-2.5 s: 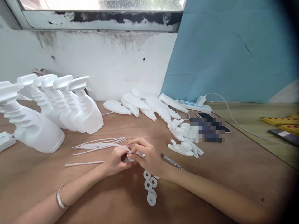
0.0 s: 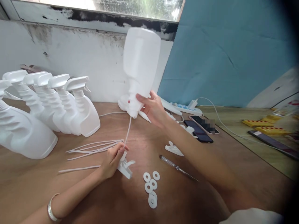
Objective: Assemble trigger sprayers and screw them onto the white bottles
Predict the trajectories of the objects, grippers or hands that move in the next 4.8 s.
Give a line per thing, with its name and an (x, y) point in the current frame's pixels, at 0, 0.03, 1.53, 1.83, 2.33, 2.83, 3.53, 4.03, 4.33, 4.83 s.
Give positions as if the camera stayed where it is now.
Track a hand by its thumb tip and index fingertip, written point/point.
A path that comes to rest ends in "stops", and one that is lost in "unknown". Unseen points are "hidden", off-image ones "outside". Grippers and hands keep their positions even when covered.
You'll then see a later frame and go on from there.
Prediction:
white trigger sprayer head: (125, 166) (124, 166) (120, 149) (118, 149) (121, 148) (120, 152) (121, 153) (120, 150) (119, 151) (120, 153)
white plastic bottle: (141, 67) (142, 73) (167, 135) (167, 142) (166, 140) (163, 134) (161, 132) stops
left hand: (124, 148)/(127, 153) (123, 147)/(127, 150) (127, 146)/(125, 145) (125, 143)/(124, 147) (129, 149)/(124, 143) (125, 142)/(125, 143) (129, 147)/(126, 144) (132, 151)/(125, 146) (130, 154)/(125, 146) (125, 146)/(128, 148)
right hand: (139, 95)/(141, 90) (139, 100)/(141, 94) (145, 150)/(143, 138) (144, 152)/(144, 141) (145, 150)/(143, 137) (144, 149)/(142, 137) stops

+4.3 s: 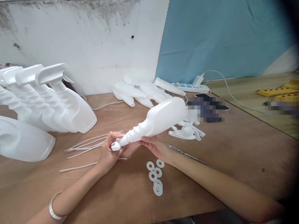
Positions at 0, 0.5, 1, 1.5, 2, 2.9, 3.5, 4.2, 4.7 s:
left hand: (129, 146)/(122, 139) (122, 139)/(126, 140) (129, 145)/(123, 137) (125, 143)/(124, 139) (126, 145)/(121, 136) (127, 147)/(124, 136) (125, 144)/(122, 135) (125, 145)/(121, 134) (123, 143)/(120, 133)

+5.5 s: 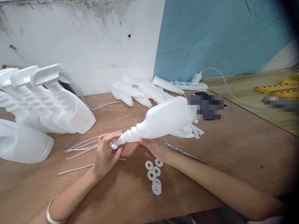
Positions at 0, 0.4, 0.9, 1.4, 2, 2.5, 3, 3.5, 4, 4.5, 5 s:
white trigger sprayer head: (114, 144) (119, 148) (121, 142) (121, 139) (117, 141) (114, 143) (112, 139) (111, 139) (110, 146) stops
white plastic bottle: (160, 119) (159, 117) (164, 115) (168, 115) (162, 118) (163, 118) (167, 131) (168, 131) (166, 122) (165, 121) (164, 120)
left hand: (123, 143)/(120, 136) (128, 148)/(126, 139) (114, 138)/(115, 140) (118, 136)/(121, 129) (128, 141)/(128, 140) (126, 144)/(125, 141) (118, 136)/(122, 137) (122, 138)/(124, 142) (130, 150)/(122, 139) (121, 140)/(124, 143) (125, 144)/(127, 141)
right hand: (140, 140)/(137, 125) (141, 139)/(134, 131) (143, 135)/(139, 126) (143, 135)/(139, 126) (141, 137)/(136, 129) (139, 142)/(136, 134) (135, 147)/(132, 131) (138, 146)/(135, 139) (140, 141)/(139, 140) stops

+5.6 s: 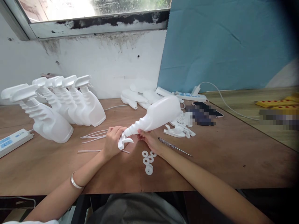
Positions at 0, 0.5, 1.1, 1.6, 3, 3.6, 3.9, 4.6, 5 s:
white trigger sprayer head: (123, 141) (120, 135) (121, 135) (120, 133) (128, 146) (128, 154) (128, 159) (147, 85) (145, 78)
white plastic bottle: (157, 114) (156, 119) (153, 119) (152, 118) (164, 125) (160, 127) (155, 127) (148, 109) (143, 108)
bunch of thin white dip tubes: (97, 136) (97, 136) (97, 136) (97, 136) (97, 136) (97, 136) (103, 134) (112, 136) (132, 147)
left hand: (131, 138)/(128, 132) (127, 131)/(128, 133) (131, 135)/(126, 141) (130, 132)/(128, 140) (139, 155)/(137, 150) (113, 152)/(121, 126) (104, 153)/(106, 130) (116, 138)/(121, 133) (135, 153)/(143, 145)
right hand: (138, 131)/(138, 129) (145, 128)/(141, 122) (146, 125)/(142, 126) (139, 129)/(139, 129) (141, 135)/(139, 138) (139, 139)/(138, 144) (137, 142)/(134, 147) (139, 100)/(147, 88) (136, 99)/(142, 94)

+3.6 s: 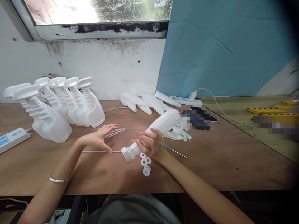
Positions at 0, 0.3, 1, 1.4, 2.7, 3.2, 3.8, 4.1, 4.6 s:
white trigger sprayer head: (128, 153) (128, 158) (147, 88) (145, 82) (50, 95) (51, 94) (44, 93) stops
white plastic bottle: (159, 129) (154, 129) (148, 112) (143, 111) (67, 124) stops
bunch of thin white dip tubes: (107, 134) (103, 135) (112, 137) (131, 148) hidden hidden (121, 141) (120, 134) (120, 133)
left hand: (113, 152)/(121, 127) (103, 153)/(106, 131) (116, 139)/(121, 134) (134, 154)/(142, 146) unknown
right hand: (138, 140)/(137, 144) (136, 143)/(133, 148) (139, 103)/(147, 92) (136, 101)/(142, 97) (57, 125)/(70, 112) (56, 121)/(72, 111) (127, 124)/(126, 122) (137, 123)/(137, 121) (141, 122)/(138, 121)

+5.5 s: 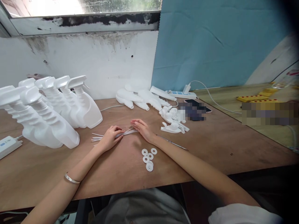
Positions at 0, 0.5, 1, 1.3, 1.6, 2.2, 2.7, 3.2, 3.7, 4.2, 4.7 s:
bunch of thin white dip tubes: (116, 135) (116, 136) (117, 135) (118, 133) (119, 130) (123, 129) stops
left hand: (123, 135)/(126, 132) (123, 136)/(127, 131) (122, 136)/(125, 132) (121, 135)/(120, 131) (110, 124)/(109, 124) (118, 136)/(113, 123) (119, 135)/(115, 124) (118, 133)/(115, 126) (117, 131)/(114, 126) (115, 131)/(115, 129) (116, 131)/(113, 125)
right hand: (136, 123)/(133, 122) (134, 125)/(131, 123) (131, 133)/(126, 134) (133, 131)/(131, 132) (137, 127)/(134, 129) (139, 124)/(138, 118) (136, 124)/(136, 119) (136, 130)/(134, 123) (138, 129)/(135, 124) (139, 127)/(136, 126) (138, 128)/(133, 126)

